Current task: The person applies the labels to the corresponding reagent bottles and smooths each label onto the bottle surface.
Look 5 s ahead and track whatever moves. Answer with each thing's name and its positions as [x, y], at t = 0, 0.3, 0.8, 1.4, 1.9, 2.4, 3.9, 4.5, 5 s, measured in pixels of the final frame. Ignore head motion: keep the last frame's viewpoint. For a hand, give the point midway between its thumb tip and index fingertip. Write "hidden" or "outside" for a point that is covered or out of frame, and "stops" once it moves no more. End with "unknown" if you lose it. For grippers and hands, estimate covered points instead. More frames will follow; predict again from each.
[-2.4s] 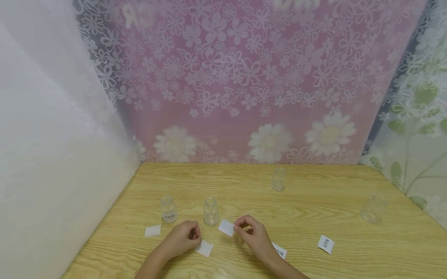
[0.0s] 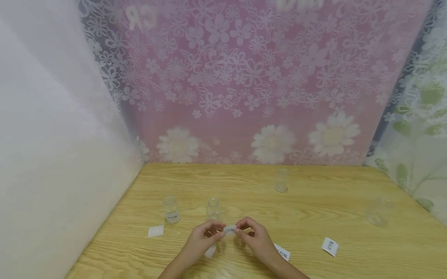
white printed label: [230, 229] [226, 227] [217, 222] [214, 220] stops
left hand: [229, 229] [224, 226] [216, 221] [213, 218] [212, 217] [211, 217] [214, 211] stops
right hand: [239, 227] [236, 226] [228, 220] [225, 219] [225, 218] [226, 216] [221, 211] stops

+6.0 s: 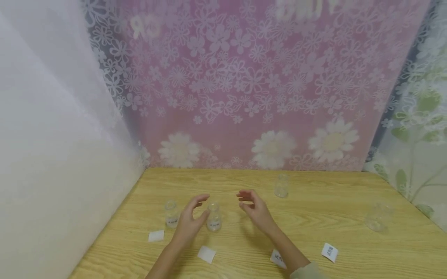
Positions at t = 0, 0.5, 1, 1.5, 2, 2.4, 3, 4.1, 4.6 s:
small clear glass bottle: [281, 186] [281, 186] [281, 186] [282, 187] [280, 193] [279, 198] [278, 204] [272, 213] [270, 217]
left hand: [215, 202] [260, 179] [277, 185] [281, 187] [281, 189] [280, 193] [278, 198] [272, 209] [270, 212]
right hand: [244, 196] [295, 176] [293, 181] [291, 183] [289, 188] [288, 193] [287, 198] [281, 209] [279, 212]

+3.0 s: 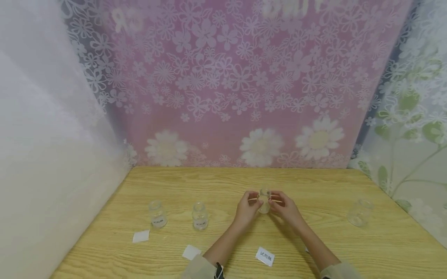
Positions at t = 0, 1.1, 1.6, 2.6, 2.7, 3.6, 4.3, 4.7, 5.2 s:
small clear glass bottle: [265, 201] [259, 211] [256, 215] stops
white printed label: [265, 257] [265, 257] [265, 257] [265, 257] [265, 256] [263, 252] [265, 253] [266, 252] [269, 246]
left hand: [265, 196] [259, 207] [256, 210] [265, 244] [266, 248] [265, 250] [267, 251] [267, 249] [266, 243]
right hand: [273, 196] [267, 207] [265, 210] [272, 244] [272, 248] [271, 250] [273, 250] [273, 246] [276, 237]

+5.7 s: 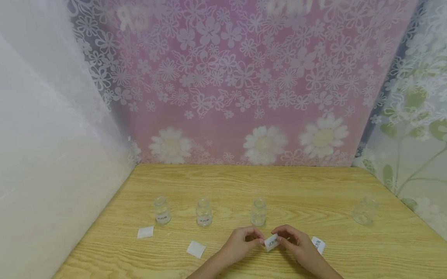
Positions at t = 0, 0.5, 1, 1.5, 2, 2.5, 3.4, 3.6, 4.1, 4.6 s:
white printed label: [272, 243] [269, 240] [267, 243] [268, 236] [271, 233] [276, 224] [277, 224] [277, 225] [273, 229] [271, 236]
glossy white label backing paper: hidden hidden hidden [266, 236] [261, 232] [257, 227] [263, 259] stops
left hand: [268, 240] [271, 240] [271, 244] [267, 234] [259, 226] [254, 225] [260, 249] [260, 247] [268, 240] [273, 239]
right hand: [279, 234] [276, 239] [274, 243] [278, 235] [280, 231] [288, 226] [288, 226] [288, 227] [285, 230] [277, 235]

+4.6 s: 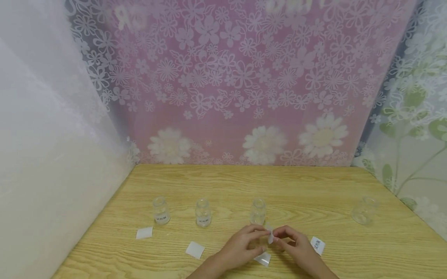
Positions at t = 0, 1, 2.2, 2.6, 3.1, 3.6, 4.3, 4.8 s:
white printed label: [271, 236] [269, 235] [260, 222] stops
left hand: [273, 239] [270, 234] [258, 219] [258, 219] [258, 219] [256, 216] [258, 212] [257, 212]
right hand: [277, 235] [278, 234] [270, 221] [269, 220] [270, 220] [269, 216] stops

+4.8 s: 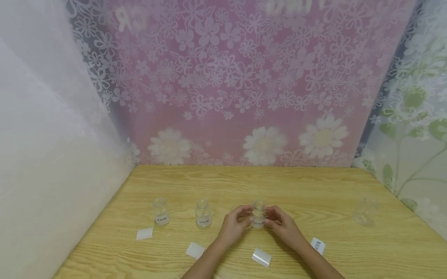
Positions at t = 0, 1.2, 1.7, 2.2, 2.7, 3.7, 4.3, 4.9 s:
small clear glass bottle: [365, 212] [365, 212] [365, 212] [365, 212] [365, 212] [364, 214] [360, 216] [348, 218]
left hand: [257, 213] [258, 213] [257, 213] [255, 205] [309, 194] [364, 220] [362, 221] [350, 219]
right hand: [268, 215] [266, 216] [268, 215] [284, 209] [376, 194] [377, 211] [372, 212] [362, 214]

